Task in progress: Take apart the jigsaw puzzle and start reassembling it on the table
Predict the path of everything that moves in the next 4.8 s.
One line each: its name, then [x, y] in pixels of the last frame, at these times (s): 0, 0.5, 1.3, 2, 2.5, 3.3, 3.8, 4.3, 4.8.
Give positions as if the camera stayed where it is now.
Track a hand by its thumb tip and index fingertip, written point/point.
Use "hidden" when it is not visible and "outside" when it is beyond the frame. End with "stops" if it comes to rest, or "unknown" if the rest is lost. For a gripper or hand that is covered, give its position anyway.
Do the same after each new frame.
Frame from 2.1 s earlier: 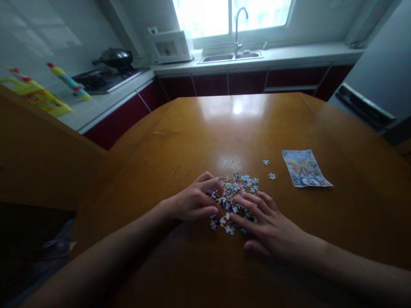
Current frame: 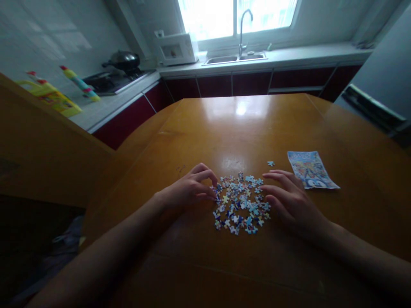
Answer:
pile of loose jigsaw pieces: [241, 204] [240, 203] [238, 203] [240, 202] [244, 202] [251, 198] [253, 201] [249, 203] [248, 205]
left hand: [214, 201]/[217, 200] [216, 193]/[223, 188] [212, 179]/[218, 178] [230, 179]/[238, 171] [235, 195]/[243, 188] [246, 241]/[256, 217] [245, 232]/[257, 209] [243, 215]/[250, 205] [247, 208]/[248, 207]
right hand: [269, 196]/[262, 191] [272, 186]/[264, 182] [269, 185]/[261, 180] [279, 178]/[270, 173] [287, 196]/[287, 201] [283, 210]/[285, 209] [281, 218]/[281, 225] [263, 213]/[261, 216] [258, 209]/[258, 214]

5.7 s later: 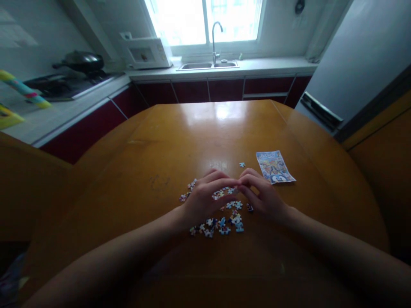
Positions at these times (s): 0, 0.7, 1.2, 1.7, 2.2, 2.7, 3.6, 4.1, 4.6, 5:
left hand: [236, 197]/[240, 185] [233, 174]/[237, 171] [217, 181]/[217, 180] [221, 180]/[222, 181] [243, 166]/[242, 165] [243, 166]/[244, 164] [239, 167]/[243, 169] [240, 169]/[243, 171] [242, 171]/[245, 171] [242, 171]/[247, 171]
right hand: [240, 187]/[240, 193] [243, 202]/[244, 205] [254, 175]/[255, 179] [256, 171]/[256, 176] [255, 169]/[253, 172] [249, 171]/[243, 170] [247, 174]/[241, 172] [249, 171]/[241, 169] [249, 177]/[248, 177] [248, 173]/[246, 173]

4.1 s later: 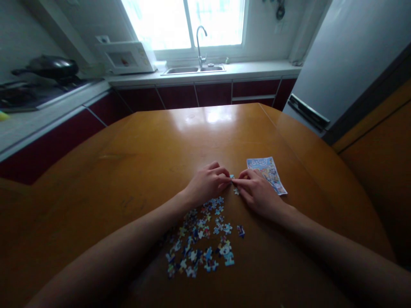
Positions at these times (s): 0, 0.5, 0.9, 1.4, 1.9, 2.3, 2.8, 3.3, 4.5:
right hand: [239, 186]/[231, 183] [239, 192]/[239, 193] [239, 187]/[236, 187] [239, 186]/[237, 190] [240, 185]/[237, 189] [240, 186]/[235, 187] [243, 182]/[235, 185] [253, 176]/[246, 174] [239, 189]/[238, 185]

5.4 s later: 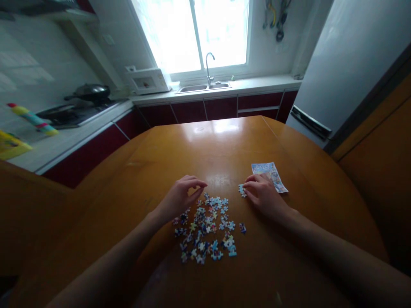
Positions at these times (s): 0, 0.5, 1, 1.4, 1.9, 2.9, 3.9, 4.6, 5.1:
pale multicolored jigsaw piece: hidden [209, 201] [206, 195] [220, 189] [220, 190] [237, 187] [230, 180] hidden hidden
left hand: [204, 189]/[208, 188] [212, 205]/[214, 201] [206, 191]/[208, 192] [221, 185]/[224, 188] [219, 185]/[222, 188] [233, 189]/[235, 189] [230, 182]/[233, 181] [211, 199]/[212, 199] [206, 190]/[207, 191]
right hand: [246, 190]/[243, 191] [242, 197]/[238, 199] [244, 193]/[241, 195] [245, 190]/[241, 192] [245, 189]/[242, 192] [249, 183]/[246, 185] [246, 189]/[242, 192] stops

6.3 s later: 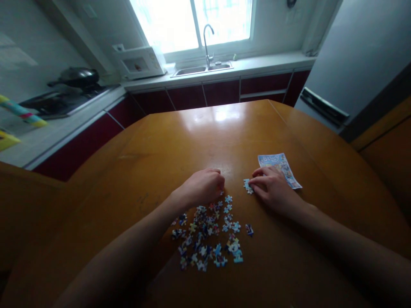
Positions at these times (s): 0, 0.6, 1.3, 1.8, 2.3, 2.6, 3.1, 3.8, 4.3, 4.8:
light blue jigsaw edge piece: [222, 192] [229, 186] [241, 183] [242, 182] [242, 182] [241, 182] [239, 182] [242, 181] stops
left hand: [219, 190]/[219, 193] [229, 190]/[228, 187] [239, 186]/[238, 185] [239, 184]/[243, 189] [239, 187]/[244, 189] [238, 187]/[245, 188] [228, 171]/[234, 173] [228, 171]/[233, 173] [228, 179]/[231, 178] [205, 183]/[207, 183]

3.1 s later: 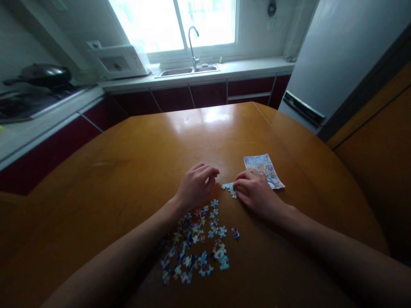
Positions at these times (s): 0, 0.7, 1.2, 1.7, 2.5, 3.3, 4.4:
blue patterned jigsaw piece: hidden hidden hidden [200, 190] [202, 191] [226, 188] [231, 190]
left hand: [214, 175]/[220, 177] [214, 175]/[218, 176] [214, 183]/[217, 182] [190, 188]/[193, 189] [198, 192]/[199, 191] [224, 190]/[226, 189] [228, 192]/[229, 194]
right hand: [237, 189]/[234, 192] [238, 189]/[236, 188] [240, 183]/[237, 183] [241, 183]/[238, 184] [241, 182]/[239, 184] [239, 186]/[236, 189] [238, 186]/[236, 189]

